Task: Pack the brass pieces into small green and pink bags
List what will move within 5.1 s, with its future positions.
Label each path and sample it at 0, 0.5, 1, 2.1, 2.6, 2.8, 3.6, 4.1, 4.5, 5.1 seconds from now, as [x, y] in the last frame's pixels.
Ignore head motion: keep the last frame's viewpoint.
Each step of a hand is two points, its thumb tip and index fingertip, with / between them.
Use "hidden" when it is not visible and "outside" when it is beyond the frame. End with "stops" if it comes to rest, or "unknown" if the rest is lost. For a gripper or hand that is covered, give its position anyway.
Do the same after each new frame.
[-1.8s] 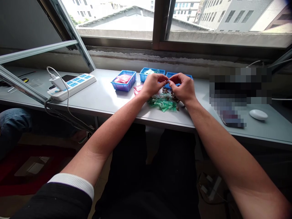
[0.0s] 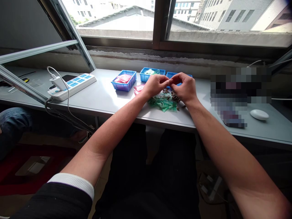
bunch of green plastic bags: [165, 104] [165, 104] [165, 104] [165, 104] [165, 104] [165, 104] [165, 104] [158, 104] [159, 99] [176, 96]
left hand: [171, 81]/[170, 85] [166, 84]/[173, 79] [172, 80]/[170, 84] [166, 80]/[171, 69] [163, 76]/[168, 70] [162, 75]/[167, 71] [162, 76]/[167, 71] [163, 75]/[166, 72] [163, 74]/[166, 73] [155, 59]/[163, 72]
right hand: [170, 84]/[170, 83] [170, 86]/[169, 82] [170, 84]/[171, 82] [178, 76]/[177, 75] [158, 94]/[163, 95] [159, 96]/[160, 97] [160, 96]/[160, 97] [150, 116]/[156, 104] [157, 101]/[158, 101] [173, 79]/[175, 82]

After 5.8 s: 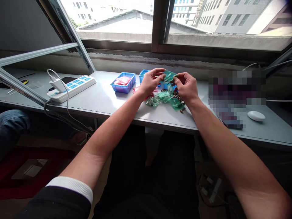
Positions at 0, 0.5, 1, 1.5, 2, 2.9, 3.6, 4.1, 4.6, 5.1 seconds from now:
small green plastic bag: [169, 77] [170, 77] [171, 78] [171, 76] [158, 76] [153, 74] stops
small pink zip bag: hidden hidden hidden hidden hidden hidden hidden [159, 80] [170, 77] [171, 77]
left hand: [163, 77]/[167, 72] [165, 79]/[168, 76] [166, 81]/[166, 70] [160, 79]/[168, 77] [157, 81]/[158, 75] [155, 84]/[154, 77] [157, 87]/[156, 89] [161, 72]/[163, 78] [164, 79]/[165, 75] [165, 81]/[165, 74]
right hand: [171, 78]/[174, 79] [174, 80]/[174, 78] [173, 81]/[179, 74] [175, 78]/[172, 80] [177, 83]/[171, 82] [162, 96]/[162, 93] [166, 89]/[166, 92] [165, 86]/[167, 83] [172, 79]/[177, 75] [171, 78]/[175, 77]

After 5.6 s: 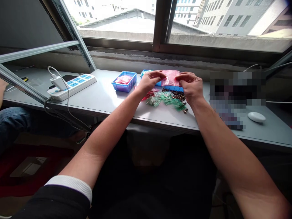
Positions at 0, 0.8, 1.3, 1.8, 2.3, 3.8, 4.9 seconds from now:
small pink zip bag: [171, 77] [172, 78] [170, 78] [171, 79] [171, 76] [124, 77] [124, 77]
left hand: [161, 80]/[165, 78] [166, 78]/[164, 75] [163, 78]/[165, 77] [165, 82]/[163, 74] [164, 81]/[167, 78] [151, 76]/[155, 73] [175, 85]/[174, 84]
right hand: [177, 83]/[175, 78] [168, 80]/[175, 74] [174, 82]/[172, 82] [170, 80]/[175, 76] [175, 80]/[175, 80] [173, 92]/[173, 92] [170, 86]/[171, 87]

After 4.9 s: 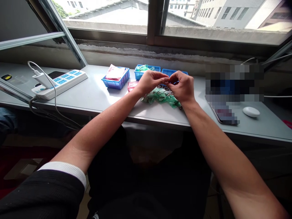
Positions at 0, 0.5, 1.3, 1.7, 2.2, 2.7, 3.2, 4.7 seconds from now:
left hand: [171, 81]/[170, 80] [164, 82]/[166, 79] [167, 81]/[167, 80] [165, 84]/[168, 74] [170, 80]/[168, 80] [165, 83]/[167, 79] [167, 77]/[166, 76] [163, 79]/[167, 75]

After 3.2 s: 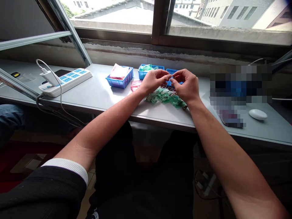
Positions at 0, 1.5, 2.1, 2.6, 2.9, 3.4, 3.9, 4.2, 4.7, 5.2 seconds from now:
small brass piece: hidden hidden hidden hidden [163, 77] [170, 78] stops
left hand: [171, 77]/[170, 76] [167, 79]/[170, 75] [164, 84]/[170, 79] [157, 88]/[167, 86] [162, 82]/[170, 77] [174, 78]/[169, 76] [167, 82]/[170, 80] [169, 80]/[171, 71] [168, 82]/[171, 79] [167, 83]/[171, 78]
right hand: [171, 80]/[171, 79] [173, 79]/[171, 78] [183, 76]/[180, 74] [177, 79]/[174, 79] [172, 81]/[168, 79] [172, 82]/[168, 80] [172, 81]/[170, 81] [172, 82]/[169, 78] [171, 82]/[170, 81] [173, 84]/[170, 81]

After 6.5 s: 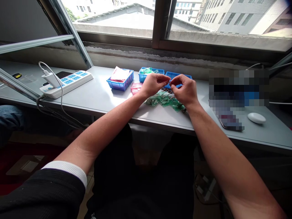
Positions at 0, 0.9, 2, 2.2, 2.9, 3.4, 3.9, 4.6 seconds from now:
left hand: [167, 85]/[172, 80] [172, 95]/[172, 92] [170, 79]/[168, 71] [168, 79]/[168, 72] [165, 81]/[169, 78] [166, 82]/[168, 78] [166, 81]/[169, 76] [160, 81]/[169, 76]
right hand: [172, 86]/[171, 85] [181, 77]/[185, 75] [167, 83]/[170, 80] [173, 81]/[175, 78] [176, 81]/[179, 77] [175, 81]/[175, 78] [173, 81]/[177, 75] [178, 81]/[174, 79]

